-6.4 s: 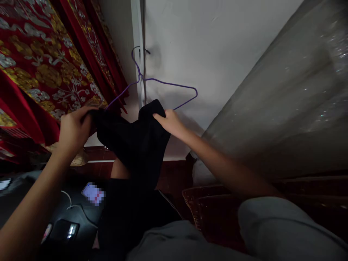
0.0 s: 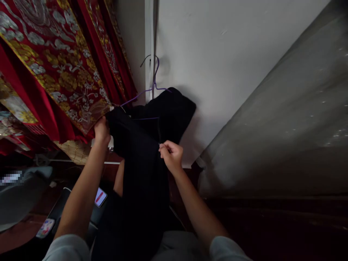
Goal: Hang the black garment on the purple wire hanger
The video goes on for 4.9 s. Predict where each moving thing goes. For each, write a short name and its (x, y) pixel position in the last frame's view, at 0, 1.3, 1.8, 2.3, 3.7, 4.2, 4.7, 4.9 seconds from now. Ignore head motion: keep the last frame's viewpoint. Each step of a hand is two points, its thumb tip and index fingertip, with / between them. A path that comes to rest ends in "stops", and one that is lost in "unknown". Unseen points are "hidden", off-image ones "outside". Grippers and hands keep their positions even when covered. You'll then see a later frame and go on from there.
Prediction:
black garment: (146, 156) (159, 183) (152, 166) (154, 164) (162, 146) (173, 136) (133, 176) (133, 171)
purple wire hanger: (153, 89) (153, 89) (153, 89) (167, 93) (161, 86) (174, 57) (116, 135) (113, 123)
left hand: (108, 112)/(111, 118) (157, 174)/(155, 180) (141, 157)/(141, 153) (125, 134)/(127, 136) (129, 99)/(128, 105) (152, 79)/(154, 78) (123, 138)/(120, 145) (116, 121)/(114, 125)
right hand: (160, 144)/(162, 154) (159, 149)/(165, 152) (163, 110)/(159, 106) (176, 115)/(183, 119) (201, 102)/(188, 112) (246, 89)/(202, 93) (161, 132)/(155, 126) (166, 126)/(162, 130)

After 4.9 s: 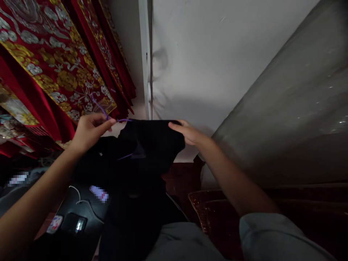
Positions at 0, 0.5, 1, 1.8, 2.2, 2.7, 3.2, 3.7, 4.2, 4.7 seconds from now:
black garment: (136, 167) (153, 138) (160, 145) (157, 143) (155, 144) (152, 144) (154, 147) (157, 148) (158, 150) (153, 147)
purple wire hanger: (113, 120) (148, 68) (148, 86) stops
left hand: (116, 118)/(114, 123) (141, 135)/(141, 117) (151, 161)/(150, 160) (156, 168)/(140, 157) (157, 170)/(147, 159) (153, 171)/(146, 161) (163, 177)/(166, 167) (154, 104)/(156, 101) (146, 104)/(148, 107) (107, 86)/(110, 93)
right hand: (166, 121)/(163, 125) (214, 83)/(195, 90) (211, 140)/(223, 131) (159, 163)/(157, 161) (158, 164)/(156, 161) (152, 163)/(151, 164) (157, 98)/(160, 104) (152, 99)/(154, 101) (150, 110)/(154, 113) (153, 132)/(157, 135)

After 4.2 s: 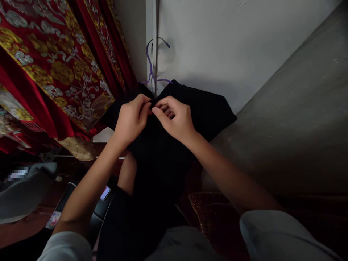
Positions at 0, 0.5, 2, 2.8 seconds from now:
black garment: (160, 152) (154, 148) (155, 164) (154, 158)
purple wire hanger: (152, 80) (152, 80) (152, 80) (159, 84)
left hand: (149, 102)/(151, 105) (107, 81)/(110, 88) (127, 161)/(124, 164) (128, 113)/(135, 103)
right hand: (153, 108)/(157, 112) (155, 131)/(159, 135) (166, 115)/(165, 113) (178, 114)/(181, 117)

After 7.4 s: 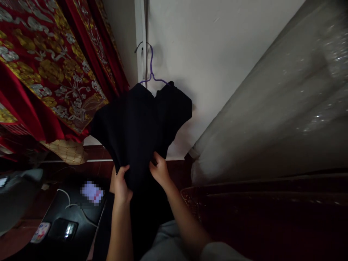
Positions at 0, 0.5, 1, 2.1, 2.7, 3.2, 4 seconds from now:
black garment: (140, 149) (140, 147) (149, 144) (149, 145) (150, 172) (157, 161) (147, 153)
purple wire hanger: (152, 79) (152, 79) (152, 79) (152, 79) (152, 79) (152, 79) (160, 79)
right hand: (146, 159)/(148, 159) (153, 157)/(153, 161) (149, 124)/(148, 130) (155, 142)/(158, 147) (143, 153)/(144, 142) (158, 118)/(150, 107) (173, 114)/(182, 119)

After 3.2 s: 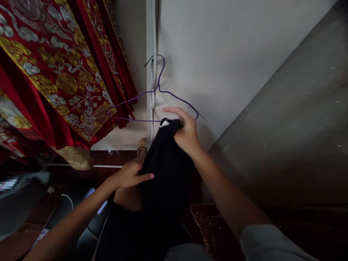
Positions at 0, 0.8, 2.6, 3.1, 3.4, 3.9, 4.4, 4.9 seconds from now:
black garment: (166, 174) (155, 163) (189, 144) (139, 208) (145, 188) (152, 150) (158, 156) (154, 151)
purple wire hanger: (158, 96) (170, 91) (173, 57) (117, 171) (119, 134) (142, 82) (155, 86) (158, 91)
right hand: (168, 127)/(160, 116) (184, 123)/(194, 130) unknown

